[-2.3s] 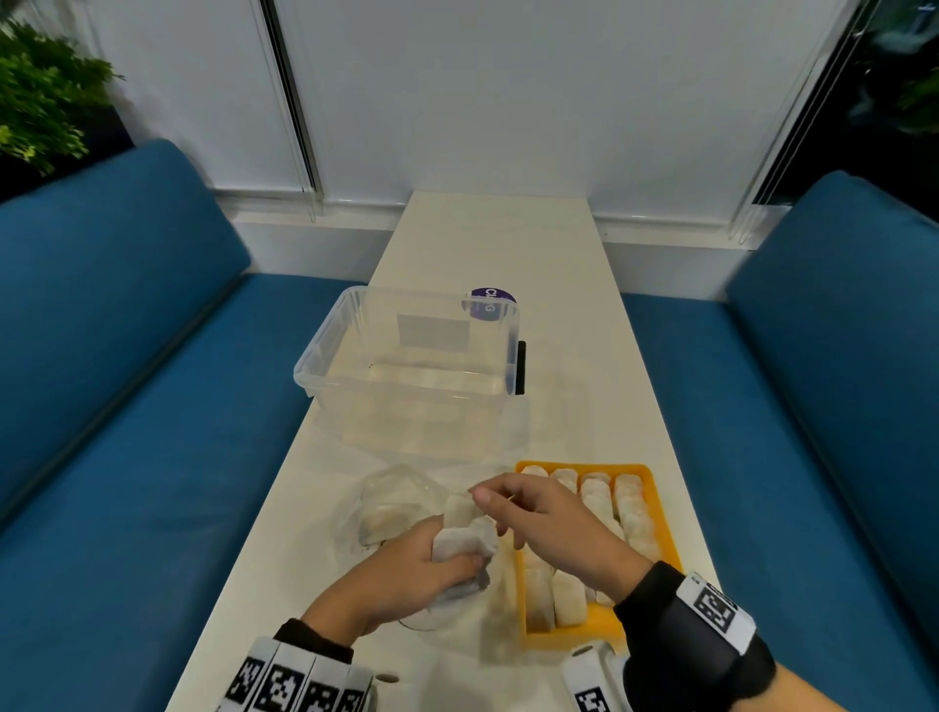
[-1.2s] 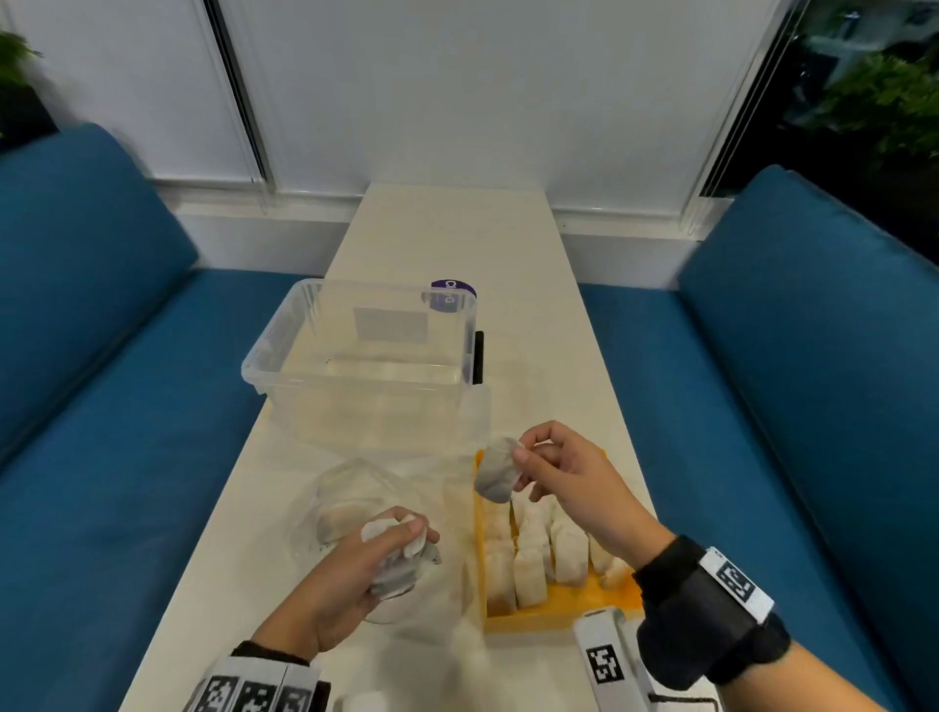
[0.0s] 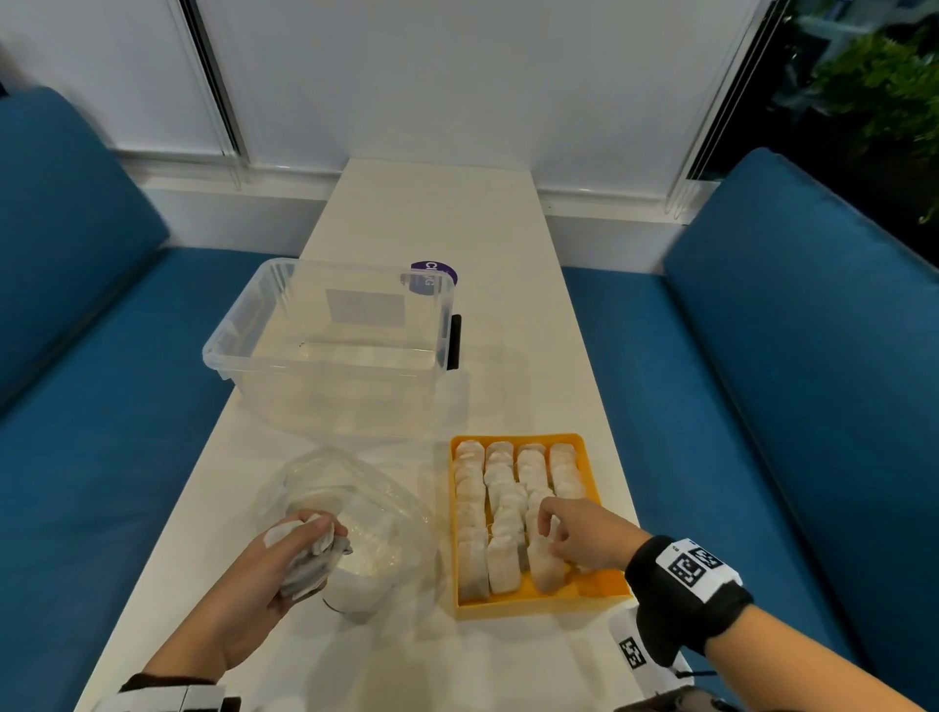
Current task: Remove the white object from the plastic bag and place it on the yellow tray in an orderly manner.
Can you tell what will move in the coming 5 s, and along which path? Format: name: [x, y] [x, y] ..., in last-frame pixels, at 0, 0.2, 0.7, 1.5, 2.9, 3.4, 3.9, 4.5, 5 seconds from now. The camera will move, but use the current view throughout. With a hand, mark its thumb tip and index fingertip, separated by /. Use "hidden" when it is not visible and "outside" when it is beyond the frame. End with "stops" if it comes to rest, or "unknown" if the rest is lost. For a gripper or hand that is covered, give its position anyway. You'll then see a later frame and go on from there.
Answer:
white pouch: hidden hidden hidden hidden [612, 499] [624, 516] [592, 556] [584, 565] [584, 571]
handful of white pouches: [307, 555] [312, 553] [343, 544] [404, 545] [545, 554] [566, 548] [546, 523] [443, 519] [421, 520]
left hand: [332, 519]/[346, 529] [335, 517]/[351, 527] [370, 523]/[371, 536] [439, 509]/[445, 530] [559, 563]/[564, 568] [574, 569]/[587, 568] [557, 536]/[574, 519] [478, 510]/[496, 497] [445, 507]/[463, 487]
right hand: [548, 541]/[538, 534] [548, 527]/[542, 520] [550, 524]/[550, 524] [399, 606]/[393, 544] [615, 490]/[622, 490] [631, 503]/[640, 508] [585, 541]/[588, 537] [604, 584]/[602, 555] [477, 518]/[485, 498]

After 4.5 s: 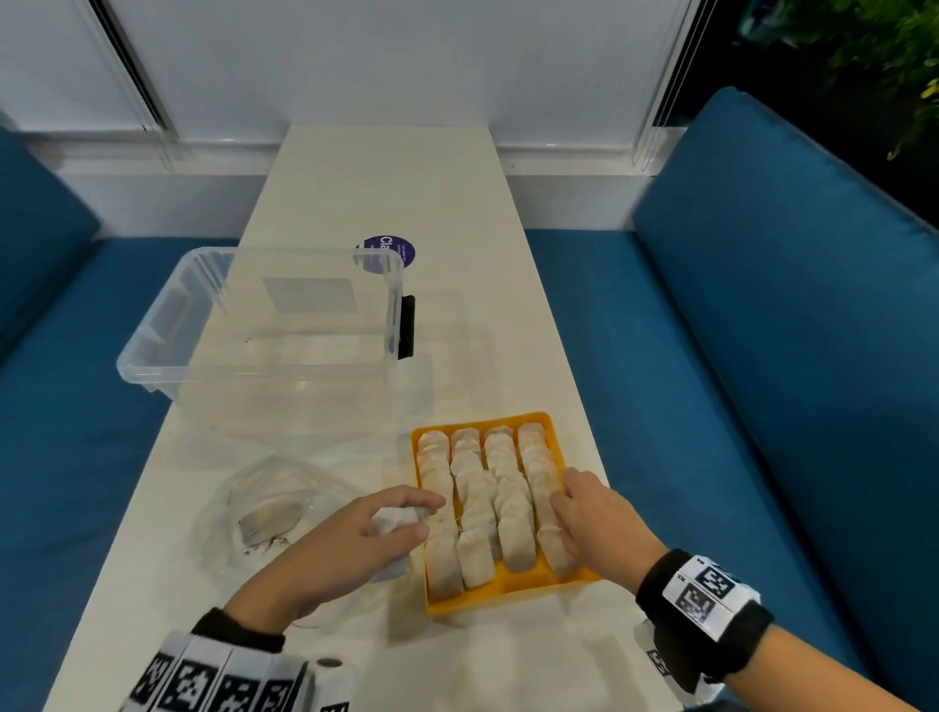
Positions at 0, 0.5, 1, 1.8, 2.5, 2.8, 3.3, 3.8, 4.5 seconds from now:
white pouch: hidden hidden [340, 552] [416, 522] [441, 586] [442, 586] [439, 594] stops
white pouch: hidden hidden hidden hidden hidden hidden [331, 545] [367, 546] [475, 545]
handful of white pouches: [396, 531] [373, 534] [312, 551] [309, 527] [274, 539] [285, 534] [344, 550] [343, 549] [294, 579]
left hand: [435, 517]/[454, 501] [399, 518]/[418, 493] [326, 501]/[371, 483] [325, 524]/[345, 499] [291, 531]/[311, 506] [313, 527]/[326, 497] [365, 521]/[381, 501] [382, 537]/[386, 510] [327, 555]/[342, 520]
right hand: [580, 567]/[576, 538] [430, 530]/[440, 506] [361, 595]/[364, 580] [426, 508]/[431, 507] [452, 578]/[458, 578] [458, 576]/[456, 552] [343, 519]/[357, 485] [371, 528]/[372, 498] [478, 519]/[479, 521]

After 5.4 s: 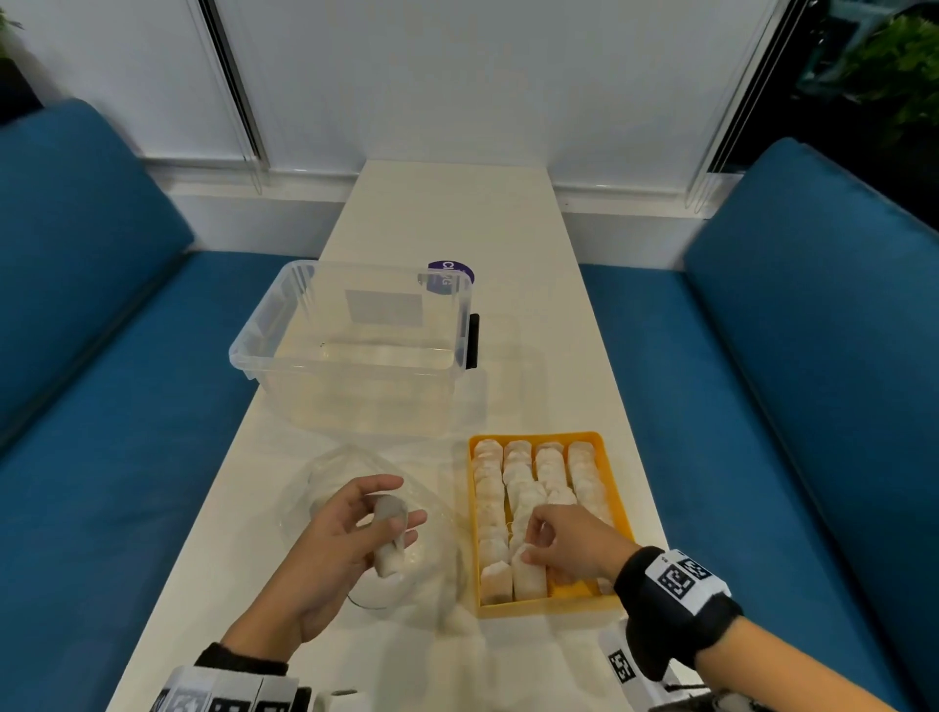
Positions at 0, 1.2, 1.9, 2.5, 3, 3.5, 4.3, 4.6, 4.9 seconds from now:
clear plastic zip bag: [374, 521] [374, 521] [374, 521] [366, 518] [344, 533] [346, 537] [361, 536] [359, 548] [356, 553]
handful of white pouches: [389, 534] [487, 514] [568, 563] hidden hidden hidden hidden hidden hidden
white pouch: [333, 507] [333, 507] [333, 507] hidden hidden hidden hidden hidden [379, 540]
left hand: [403, 522]/[409, 488] [490, 526]/[489, 523] [371, 557]/[381, 552] [362, 514]/[370, 515] [370, 572]/[377, 579] [321, 539]/[327, 490] [389, 586]/[382, 563] [399, 571]/[391, 570] [394, 539]/[389, 517]
right hand: [521, 550]/[524, 537] [496, 485]/[494, 486] [563, 533]/[558, 533] [447, 538]/[421, 511] [446, 577]/[460, 578] [431, 560]/[447, 566] [426, 566]/[423, 558] [430, 567]/[430, 564] [401, 552]/[388, 508]

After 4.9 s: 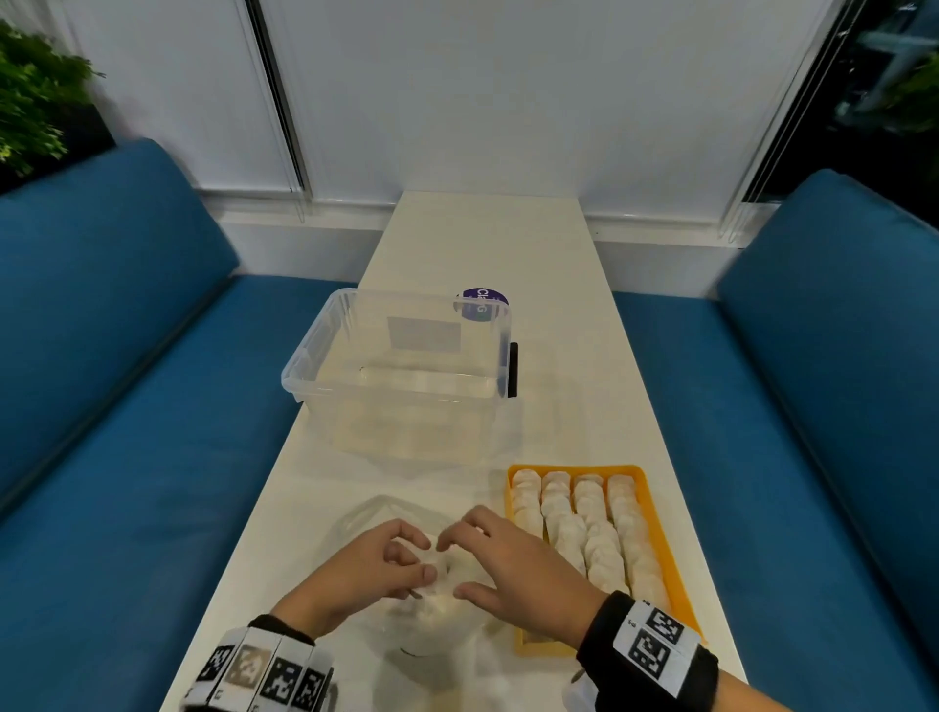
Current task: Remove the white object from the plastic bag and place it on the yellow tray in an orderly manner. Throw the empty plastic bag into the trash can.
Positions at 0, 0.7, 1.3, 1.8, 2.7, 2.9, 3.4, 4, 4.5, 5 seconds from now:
clear plastic zip bag: [418, 587] [418, 587] [418, 587] [418, 587] [391, 555] [398, 564] [415, 631] [439, 621] [465, 649] [452, 635]
white pouch: [427, 570] [494, 551] [627, 604] [623, 613] hidden hidden hidden hidden hidden hidden
left hand: [439, 570]/[432, 546] [499, 572]/[476, 577] [381, 604]/[390, 605] [375, 600]/[383, 603] [377, 639]/[309, 513] [388, 665]/[354, 536] [367, 636]/[394, 589] [358, 575]/[345, 592] [379, 532]/[389, 491] [426, 548]/[414, 490]
right hand: [447, 583]/[434, 537] [490, 534]/[491, 528] [628, 586]/[612, 574] [615, 594]/[607, 589] [466, 554]/[455, 519] [474, 552]/[474, 525] [484, 631]/[483, 652] [530, 506]/[533, 523] [471, 611]/[473, 605] [458, 513]/[451, 511]

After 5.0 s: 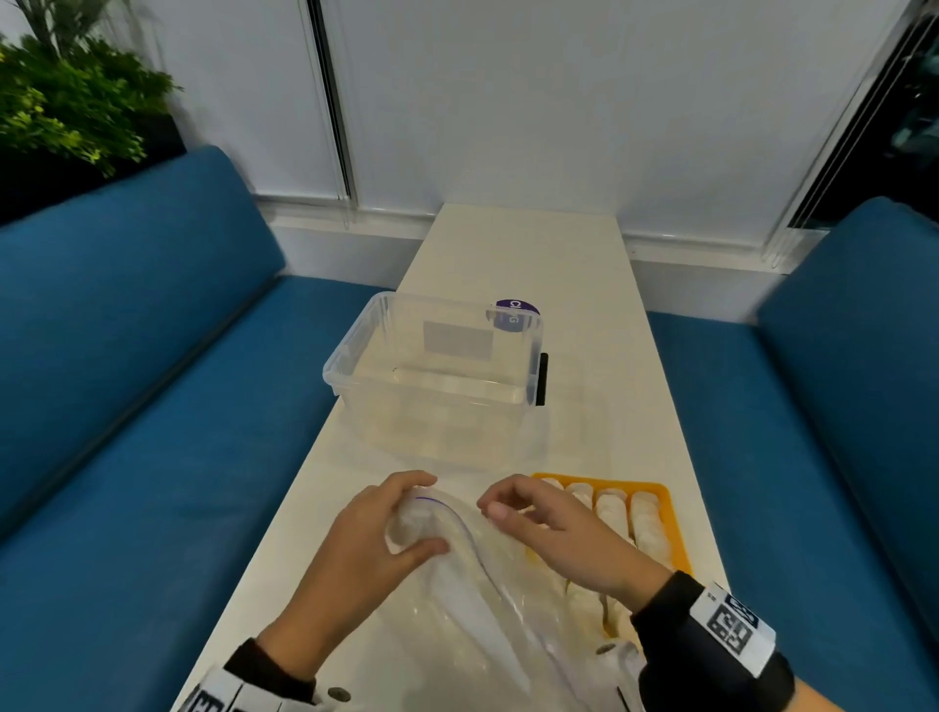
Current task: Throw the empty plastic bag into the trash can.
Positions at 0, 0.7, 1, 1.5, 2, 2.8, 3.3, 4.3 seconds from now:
clear plastic zip bag: [477, 602] [492, 592] [478, 554] [451, 519] [441, 538] [445, 508] [445, 564] [401, 576]
left hand: [450, 537]/[443, 480] [456, 577]/[424, 505] [435, 529]/[403, 545] [411, 492]/[411, 430] [372, 527]/[387, 537] [326, 483]/[348, 446] [359, 545]/[294, 437] [356, 577]/[378, 513]
right hand: [483, 506]/[476, 504] [490, 508]/[501, 526] [529, 437]/[520, 457] [504, 539]/[516, 447] [519, 443]/[533, 395] [558, 503]/[552, 404] [510, 483]/[500, 474] [423, 572]/[410, 538]

